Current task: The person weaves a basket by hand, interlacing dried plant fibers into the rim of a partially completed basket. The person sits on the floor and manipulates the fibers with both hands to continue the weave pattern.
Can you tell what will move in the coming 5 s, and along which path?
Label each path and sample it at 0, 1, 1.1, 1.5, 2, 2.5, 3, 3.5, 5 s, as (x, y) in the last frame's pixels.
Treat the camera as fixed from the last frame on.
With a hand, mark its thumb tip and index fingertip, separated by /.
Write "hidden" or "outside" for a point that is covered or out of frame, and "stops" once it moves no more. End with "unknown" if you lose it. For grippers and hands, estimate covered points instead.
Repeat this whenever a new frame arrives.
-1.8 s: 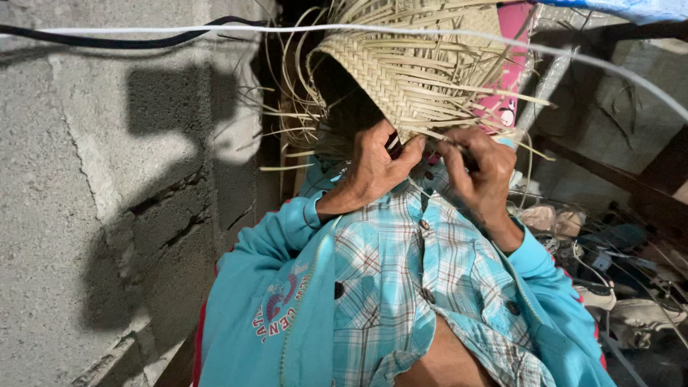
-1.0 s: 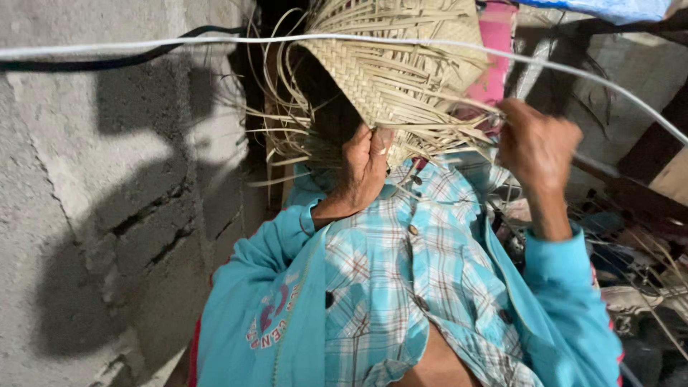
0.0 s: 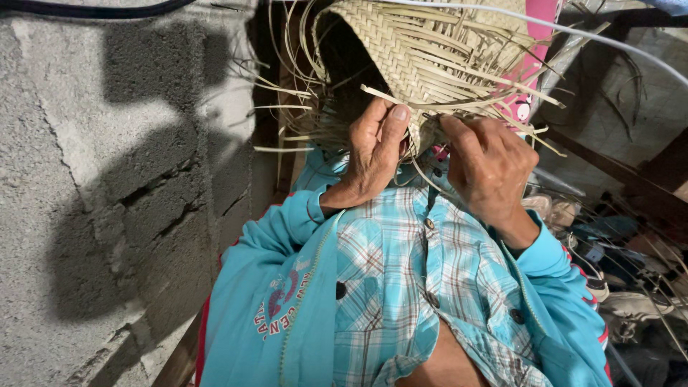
partly woven straw basket: (414, 56) (427, 58) (428, 58) (434, 53) (435, 49) (430, 49) (424, 51) stops
thin metal weaving tool: (548, 178) (531, 165) (526, 161) (528, 157) (531, 154) (530, 157) hidden hidden hidden
left hand: (402, 110)/(414, 101) (409, 108)/(422, 104) (407, 105)/(419, 108) (410, 107)/(429, 103) (445, 129)/(449, 112) (432, 126)/(428, 118) (418, 122)/(417, 116) (423, 121)/(422, 116) (405, 107)/(409, 100)
right hand: (457, 140)/(447, 118) (449, 144)/(443, 121) (445, 143)/(442, 121) (450, 122)/(450, 119) (446, 120)/(454, 117) (449, 123)/(451, 120) (447, 122)/(451, 120) (449, 123)/(453, 121) (491, 154)/(479, 120)

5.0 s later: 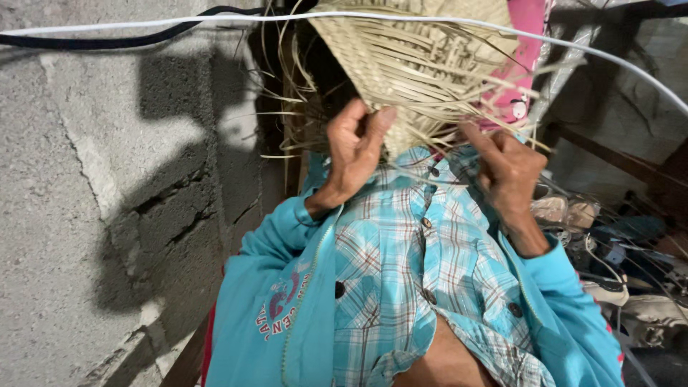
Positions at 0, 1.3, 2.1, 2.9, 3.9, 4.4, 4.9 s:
thin metal weaving tool: hidden (538, 182) (534, 187) (511, 171) (512, 168) (512, 167) (518, 173)
left hand: (389, 115)/(394, 109) (410, 120)/(416, 118) (410, 120)/(420, 116) (413, 133)/(422, 121) (416, 130)/(407, 126) (425, 131)/(400, 129) (414, 137)/(406, 114)
right hand: (481, 155)/(464, 123) (462, 147)/(454, 134) (457, 151)/(449, 133) (442, 130)/(445, 128) (442, 127)/(445, 125) (438, 134)/(442, 128) (446, 136)/(441, 123)

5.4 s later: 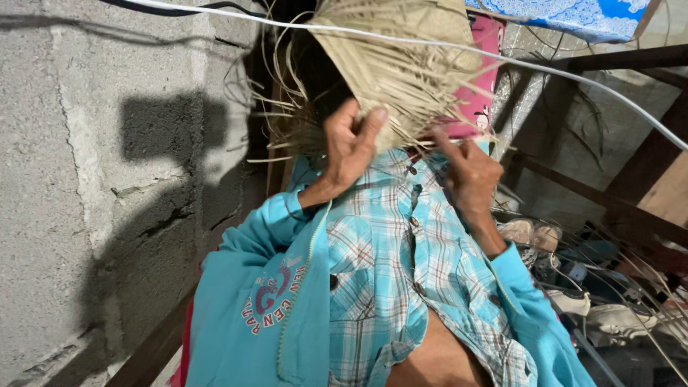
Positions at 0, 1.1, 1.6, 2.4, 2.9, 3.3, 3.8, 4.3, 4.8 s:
thin metal weaving tool: hidden (505, 185) (514, 174) (480, 159) (474, 149) (481, 146) (479, 152) (477, 154) (475, 158)
left hand: (383, 111)/(387, 109) (360, 110)/(372, 91) (373, 109)/(386, 105) (370, 105)/(382, 95) (377, 107)/(392, 109) (383, 112)/(388, 89) (387, 118)/(385, 115) (386, 113)/(380, 105) (387, 118)/(378, 118)
right hand: (452, 158)/(438, 127) (424, 158)/(404, 136) (415, 146)/(404, 117) (413, 140)/(401, 113) (413, 119)/(408, 116) (412, 124)/(410, 114) (410, 122)/(411, 114) (409, 117)/(413, 114) (404, 131)/(409, 120)

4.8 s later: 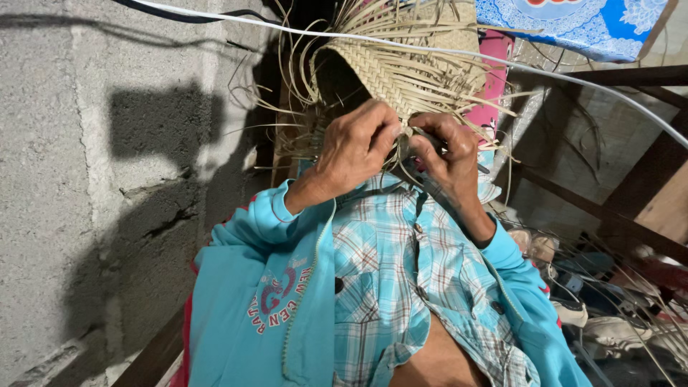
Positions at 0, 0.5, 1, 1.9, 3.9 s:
partly woven straw basket: (400, 68) (406, 73) (401, 65) (414, 72) (407, 80)
thin metal weaving tool: (482, 168) (458, 146) (458, 149) hidden (458, 156)
left hand: (397, 125)/(389, 125) (402, 134)/(398, 132) (417, 130)/(415, 129) (444, 169)/(445, 126) (389, 119)/(383, 118)
right hand: (413, 138)/(418, 128) (569, 69)/(549, 75) outside (460, 164)/(476, 163) outside

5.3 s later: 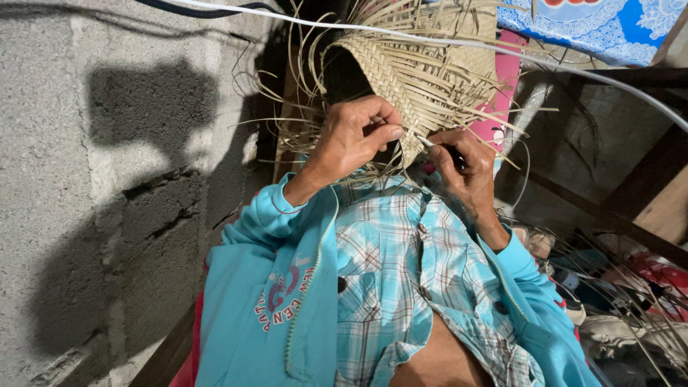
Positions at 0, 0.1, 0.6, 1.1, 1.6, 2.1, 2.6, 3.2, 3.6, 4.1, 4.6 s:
thin metal weaving tool: (428, 143) (428, 142) hidden hidden hidden hidden (544, 197) (547, 204) (550, 211) (520, 197) (520, 194)
left hand: (402, 130)/(397, 126) (405, 129)/(398, 126) (416, 128)/(402, 126) (411, 140)/(411, 130) (409, 141)/(410, 133) (417, 160)/(416, 144) (399, 127)/(398, 124) (419, 132)/(405, 110) (413, 122)/(411, 114) (410, 113)/(410, 113) (406, 114)/(411, 113)
right hand: (436, 146)/(434, 144) (435, 145)/(435, 142) (426, 148)/(430, 141) (435, 149)/(433, 136) (434, 165)/(423, 136) (446, 176)/(432, 143) (479, 165)/(462, 140) (490, 210)/(466, 185) (478, 178)/(465, 147) (449, 157)/(435, 126) (445, 161)/(430, 126)

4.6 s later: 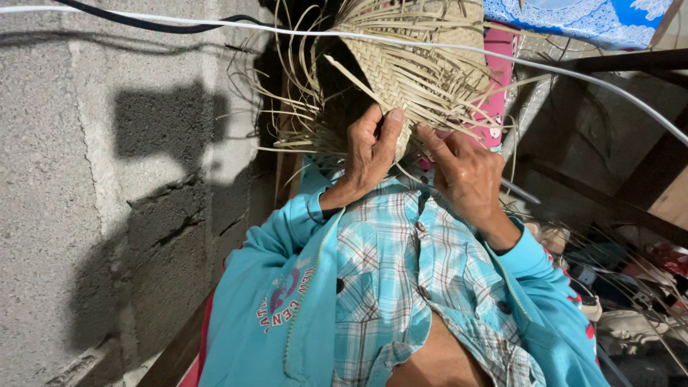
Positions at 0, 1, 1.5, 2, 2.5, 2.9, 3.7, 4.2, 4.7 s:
thin metal weaving tool: (516, 189) (489, 169) (488, 170) hidden hidden hidden hidden hidden (492, 177)
left hand: (398, 114)/(404, 113) (411, 133)/(419, 123) (404, 128)/(401, 123) (399, 122)/(393, 120) (401, 123)/(394, 120) (403, 125)/(397, 121) (403, 129)/(400, 125) (408, 129)/(402, 123) (404, 125)/(386, 109)
right hand: (441, 159)/(422, 124) (428, 144)/(424, 127) (423, 136)/(424, 126) (427, 131)/(430, 131) (424, 133)/(426, 133) (427, 134)/(429, 135) (429, 137)/(432, 137) (428, 136)/(429, 136) (433, 151)/(421, 126)

